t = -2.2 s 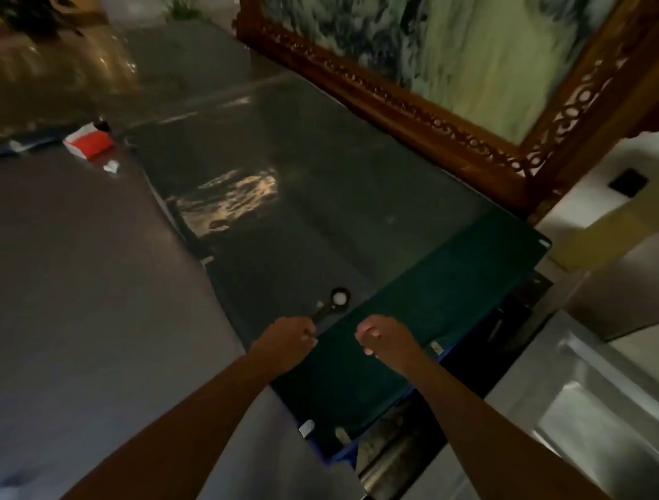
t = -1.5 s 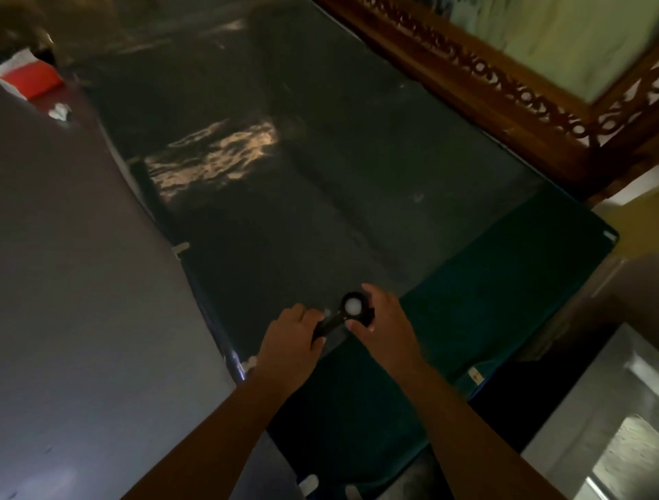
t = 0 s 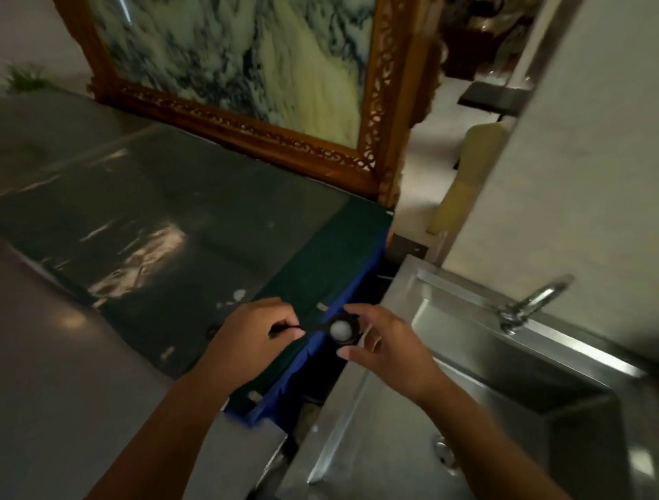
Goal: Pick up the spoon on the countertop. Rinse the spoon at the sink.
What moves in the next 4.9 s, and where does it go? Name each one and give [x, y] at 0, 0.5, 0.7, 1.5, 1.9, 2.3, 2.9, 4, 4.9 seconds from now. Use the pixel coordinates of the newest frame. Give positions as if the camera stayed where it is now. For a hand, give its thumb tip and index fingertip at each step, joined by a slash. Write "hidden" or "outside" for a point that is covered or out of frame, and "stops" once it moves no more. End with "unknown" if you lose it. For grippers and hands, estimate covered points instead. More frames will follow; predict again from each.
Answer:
black long-handled measuring spoon: [288, 329] [529, 433] [584, 462] [494, 339] [480, 337] [477, 329] [483, 324] [484, 322] [468, 315]
small chrome faucet handle: [506, 314] [506, 314] [506, 314] [506, 314] [506, 314] [517, 315] [512, 304] stops
left hand: [301, 332]/[293, 333] [516, 429]/[515, 431] [571, 456]/[575, 456] [514, 357]/[518, 349] [493, 351]/[496, 346] [489, 341]/[494, 338] [497, 338]/[503, 328] [497, 335]/[500, 329] [487, 326]/[493, 326]
right hand: [341, 353]/[343, 308] [572, 463]/[595, 429] [625, 492]/[647, 459] [528, 378]/[549, 346] [535, 337]/[547, 335] [511, 309]/[516, 306] [511, 304]/[517, 307] [516, 318]/[527, 313] [493, 335]/[494, 334]

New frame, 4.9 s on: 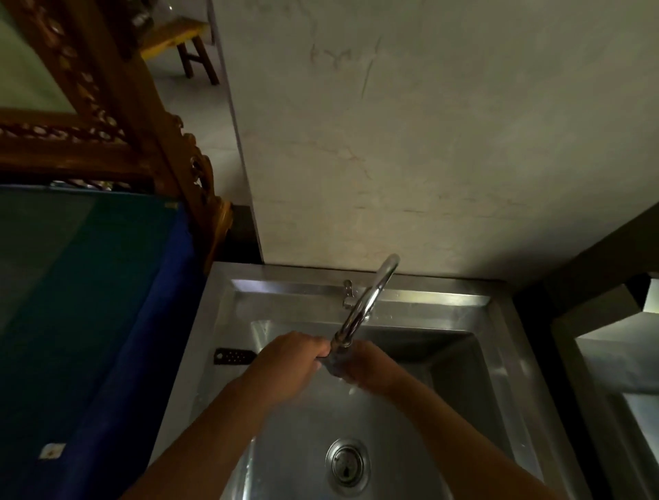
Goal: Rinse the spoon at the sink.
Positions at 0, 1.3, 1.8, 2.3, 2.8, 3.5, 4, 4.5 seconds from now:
black long-handled measuring spoon: [288, 359] [290, 339] [329, 369] [295, 343] [324, 353] [337, 359] [326, 359] [339, 353]
left hand: [321, 358]/[329, 351] [319, 340]/[323, 344] [331, 361]/[342, 369] [326, 350]/[322, 352] [332, 349]/[337, 359] [339, 321]/[348, 322] [308, 304]/[320, 309] [356, 328]/[355, 330]
right hand: [335, 359]/[333, 363] [343, 330]/[340, 330] [326, 346]/[313, 352] [340, 341]/[342, 340] [348, 333]/[334, 335] [338, 334]/[325, 355] [339, 391]/[329, 416] [340, 337]/[326, 362]

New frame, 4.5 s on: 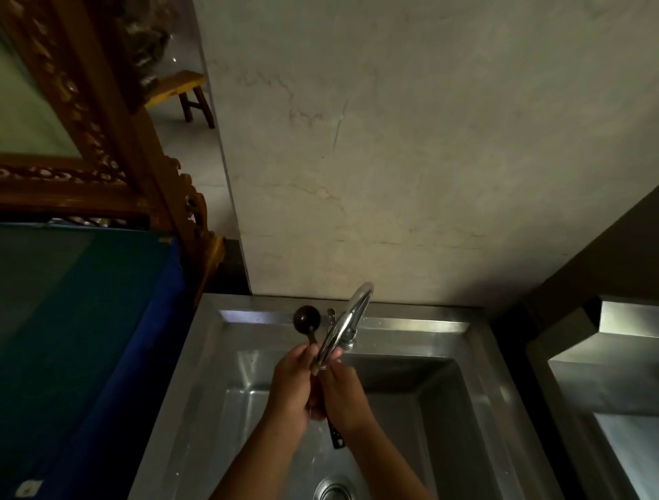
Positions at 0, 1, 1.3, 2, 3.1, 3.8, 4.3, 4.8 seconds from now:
black long-handled measuring spoon: [319, 378] [281, 387] [286, 389] [306, 397] outside hidden hidden hidden
small chrome faucet handle: [331, 316] [331, 316] [331, 319] hidden [346, 372] stops
left hand: [335, 353]/[334, 355] [293, 412]/[298, 401] [299, 401]/[303, 397] [312, 387]/[314, 392] outside unknown
right hand: [320, 362]/[306, 387] [333, 366]/[328, 368] [326, 326]/[326, 319] [319, 339]/[321, 332] outside unknown

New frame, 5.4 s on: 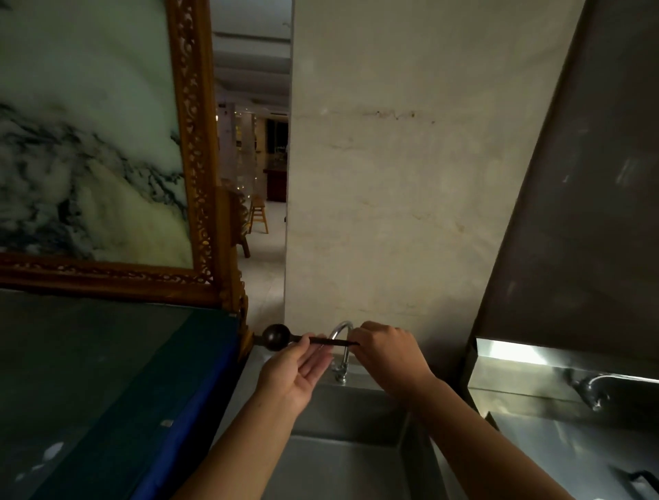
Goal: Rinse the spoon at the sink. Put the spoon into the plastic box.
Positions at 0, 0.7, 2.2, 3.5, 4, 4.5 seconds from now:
black long-handled measuring spoon: [332, 341] outside hidden hidden hidden hidden
left hand: [312, 341]/[318, 340] outside unknown
right hand: [351, 340]/[349, 341] outside unknown

